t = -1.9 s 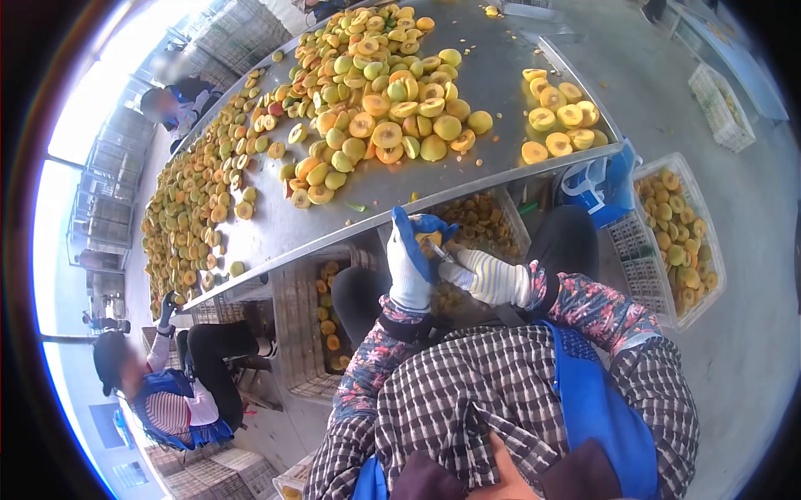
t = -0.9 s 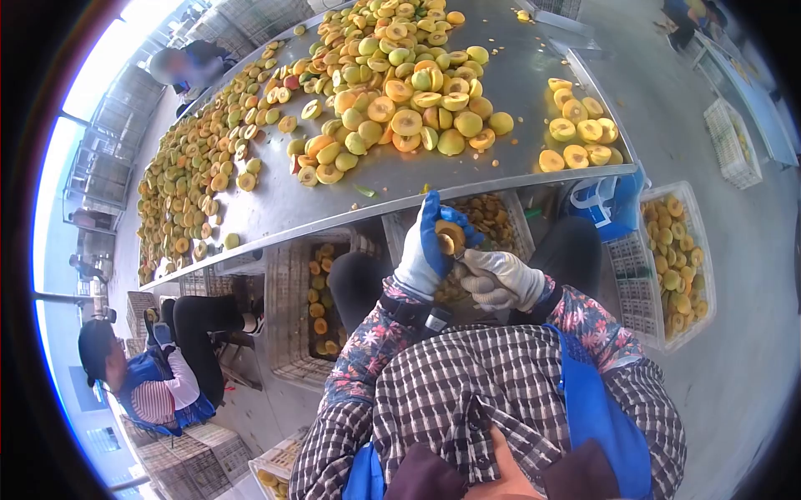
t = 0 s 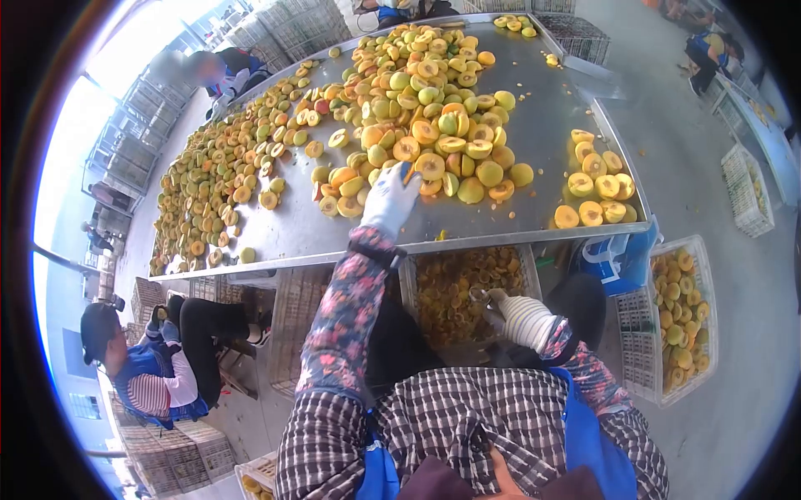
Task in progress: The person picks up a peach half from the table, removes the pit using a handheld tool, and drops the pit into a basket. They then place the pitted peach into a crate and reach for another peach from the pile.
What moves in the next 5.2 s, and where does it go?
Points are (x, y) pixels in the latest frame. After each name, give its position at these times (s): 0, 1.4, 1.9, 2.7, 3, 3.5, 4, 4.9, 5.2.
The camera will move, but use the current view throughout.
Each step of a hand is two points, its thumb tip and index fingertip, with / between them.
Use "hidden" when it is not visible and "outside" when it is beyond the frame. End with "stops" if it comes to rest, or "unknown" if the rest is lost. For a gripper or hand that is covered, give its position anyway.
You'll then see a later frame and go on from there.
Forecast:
metal pitting tool: (483, 299) (440, 287) (445, 293) (441, 282) (436, 291) (435, 286) (440, 283) (456, 284) (471, 271)
yellow peach half: (407, 174) (427, 277) (429, 283) (423, 266) (427, 274) (431, 273) (436, 269) (449, 265) (439, 262)
left hand: (419, 178)/(404, 165) (388, 245)/(430, 254) (393, 236)/(441, 258) (380, 232)/(433, 247) (399, 227)/(443, 261) (407, 229)/(447, 263) (408, 229)/(451, 257) (420, 230)/(457, 244) (408, 229)/(446, 238)
right hand: (489, 313)/(495, 298) (442, 303)/(455, 287) (444, 311)/(456, 296) (440, 296)/(453, 282) (437, 304)/(446, 290) (436, 302)/(437, 288) (440, 300)/(440, 294) (456, 297)/(453, 304) (473, 293)/(484, 287)

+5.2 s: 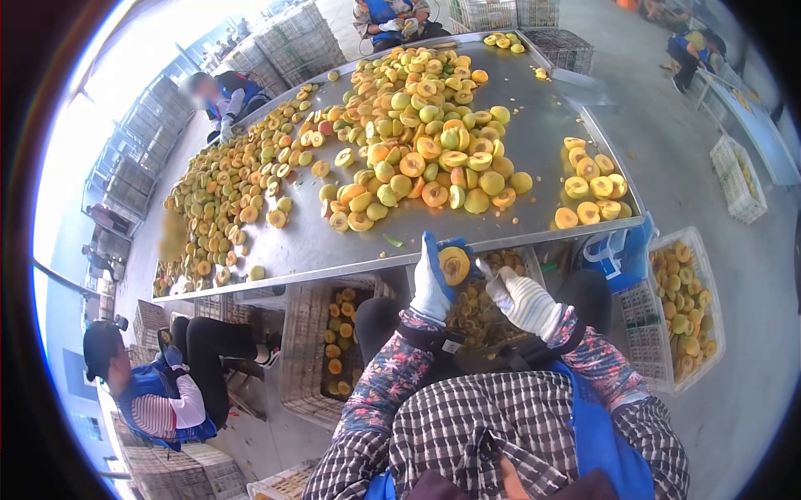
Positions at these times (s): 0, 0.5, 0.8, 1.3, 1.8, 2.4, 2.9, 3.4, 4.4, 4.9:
metal pitting tool: (484, 270) (469, 258) (466, 266) (470, 265) (490, 259) (492, 265) (504, 275) (500, 280) (456, 278) (459, 278)
yellow peach half: (359, 221) (359, 221) (359, 221) (359, 221) (359, 221) (359, 221) (359, 221) (362, 226) (440, 265) (447, 273)
left hand: (423, 234)/(458, 242) (441, 245)/(466, 244) (442, 244)/(463, 243) (452, 252)/(468, 252) (435, 245)/(464, 244) (437, 241)/(466, 243) (330, 276)/(318, 268) (359, 216)/(346, 215) (407, 247)/(437, 238) (422, 253)/(447, 252)
right hand: (488, 290)/(497, 284) (469, 276)/(468, 256) (466, 279)/(464, 259) (462, 292)/(461, 270) (468, 282)/(477, 254) (474, 287)/(479, 265) (501, 297)/(510, 277) (495, 302)/(502, 285) (460, 290)/(463, 277) (463, 307)/(465, 289)

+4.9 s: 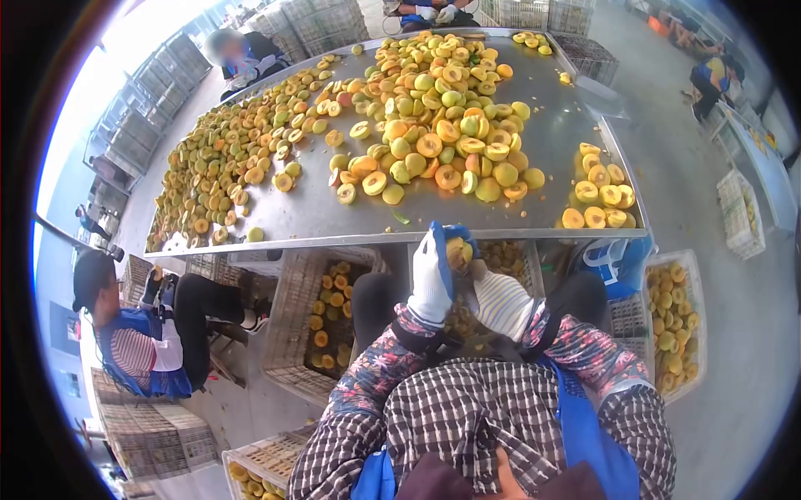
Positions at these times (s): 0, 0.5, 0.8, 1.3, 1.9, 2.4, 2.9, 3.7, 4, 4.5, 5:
metal pitting tool: (467, 260) (466, 278) (467, 277) (472, 275) (495, 285) (497, 284) (478, 259) (466, 267) (470, 267) (466, 272) (461, 273)
yellow-green peach half: (393, 194) (393, 194) (393, 194) (393, 194) (393, 194) (393, 184) (417, 217) (455, 259) (462, 253) (454, 260) (454, 261)
left hand: (436, 229)/(461, 232) (459, 223)/(477, 250) (462, 223)/(478, 249) (457, 222)/(480, 240) (342, 236)/(332, 235) (405, 198)/(395, 185) (391, 200)/(420, 196) (435, 227)/(464, 249) (449, 232)/(462, 233) (427, 222)/(464, 246) (432, 227)/(468, 251)
right hand: (468, 289)/(471, 272) (467, 296)/(464, 271) (467, 295)/(462, 276) (486, 277)/(475, 297) (506, 301)/(501, 278) (506, 298)/(504, 274) (480, 280)/(484, 261) (478, 278)/(479, 265) (471, 285)/(476, 273) (468, 288)/(470, 280) (463, 288)/(461, 283)

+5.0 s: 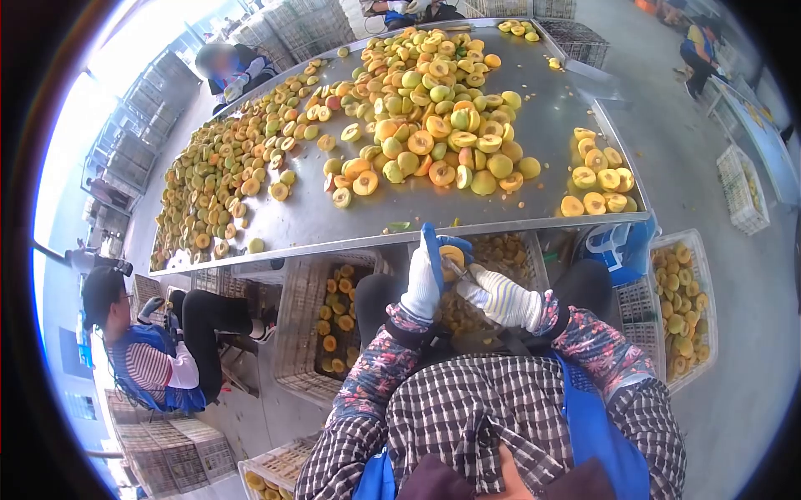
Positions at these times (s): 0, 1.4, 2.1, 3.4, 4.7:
metal pitting tool: (458, 271) (466, 272) (474, 272) (493, 278) (454, 242)
yellow-green peach half: (451, 259) (466, 257) (469, 260) hidden hidden
orange peach half: (442, 174) (442, 174) (442, 174) (442, 172) (441, 232)
left hand: (426, 226)/(465, 248) (436, 223)/(475, 244) (447, 224)/(479, 242) (443, 170)/(425, 165) (405, 215)/(435, 208)
right hand: (461, 286)/(460, 281) (469, 284)/(459, 294) (484, 276)/(474, 300) (501, 291)/(499, 272) (460, 261)/(465, 238)

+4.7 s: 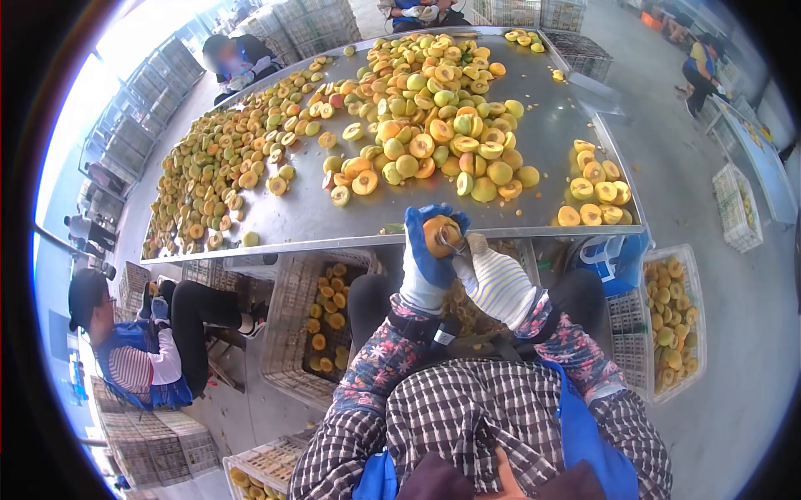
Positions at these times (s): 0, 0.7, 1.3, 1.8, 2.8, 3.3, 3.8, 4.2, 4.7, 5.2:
metal pitting tool: (454, 245) (460, 263) (465, 273) (465, 278) (468, 279) (470, 278) (481, 291) (477, 293) (460, 242) (455, 259)
orange peach half: (441, 235) (447, 256) (455, 264) (459, 264) (461, 261) (452, 252) hidden hidden hidden hidden
yellow-orange peach half: (365, 182) (365, 182) (365, 182) (365, 182) (365, 182) (365, 182) (365, 182) (367, 179) (407, 212) (440, 243)
left hand: (407, 216)/(437, 210) (437, 228)/(449, 234) (458, 232)/(467, 254) (464, 233)/(469, 261) (447, 222)/(473, 247) (431, 220)/(456, 232) (332, 239)/(326, 237) (372, 181)/(355, 178) (405, 205)/(407, 188) (419, 219)/(444, 220)
right hand: (459, 264)/(465, 242) (461, 284)/(467, 270) (468, 296)/(469, 280) (466, 298)/(469, 279) (465, 286)/(457, 275) (485, 282)/(475, 301) (488, 300)/(487, 277) (481, 300)/(483, 277) (460, 260)/(458, 241) (458, 273)/(463, 251)

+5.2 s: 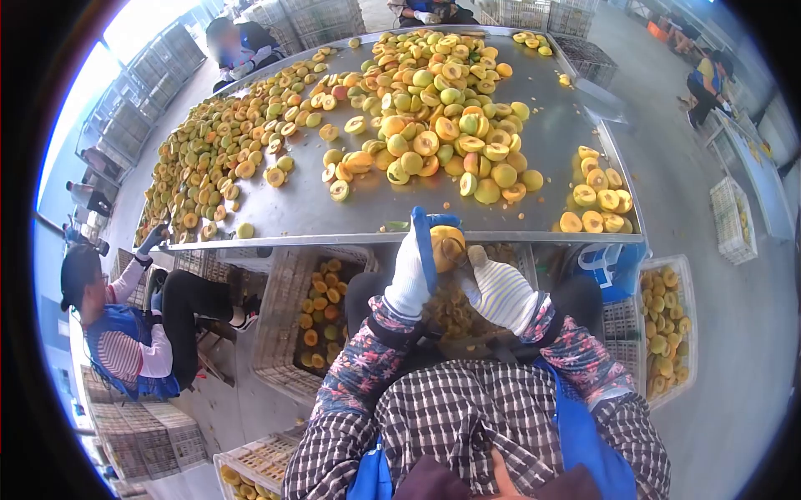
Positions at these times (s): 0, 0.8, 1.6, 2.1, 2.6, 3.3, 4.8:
metal pitting tool: (461, 261) (459, 270) (481, 273) (478, 285) (496, 287) (451, 260) (452, 278)
yellow-orange peach half: (447, 245) (455, 253) (430, 249) (436, 252) hidden hidden hidden
small green peach half: (339, 190) (339, 190) (339, 190) (339, 190) (339, 190) (383, 211) (440, 264)
left hand: (426, 219)/(451, 221) (432, 212)/(460, 232) (407, 214)/(437, 226) (415, 220)/(439, 233) (316, 210)/(311, 208) (376, 199)/(378, 191) (422, 228)/(456, 252)
right hand: (463, 276)/(469, 254) (462, 281)/(454, 274) (480, 287)/(481, 283) (479, 289)/(491, 280) (497, 295)/(507, 286) (450, 279)/(445, 252) (456, 310)/(447, 287)

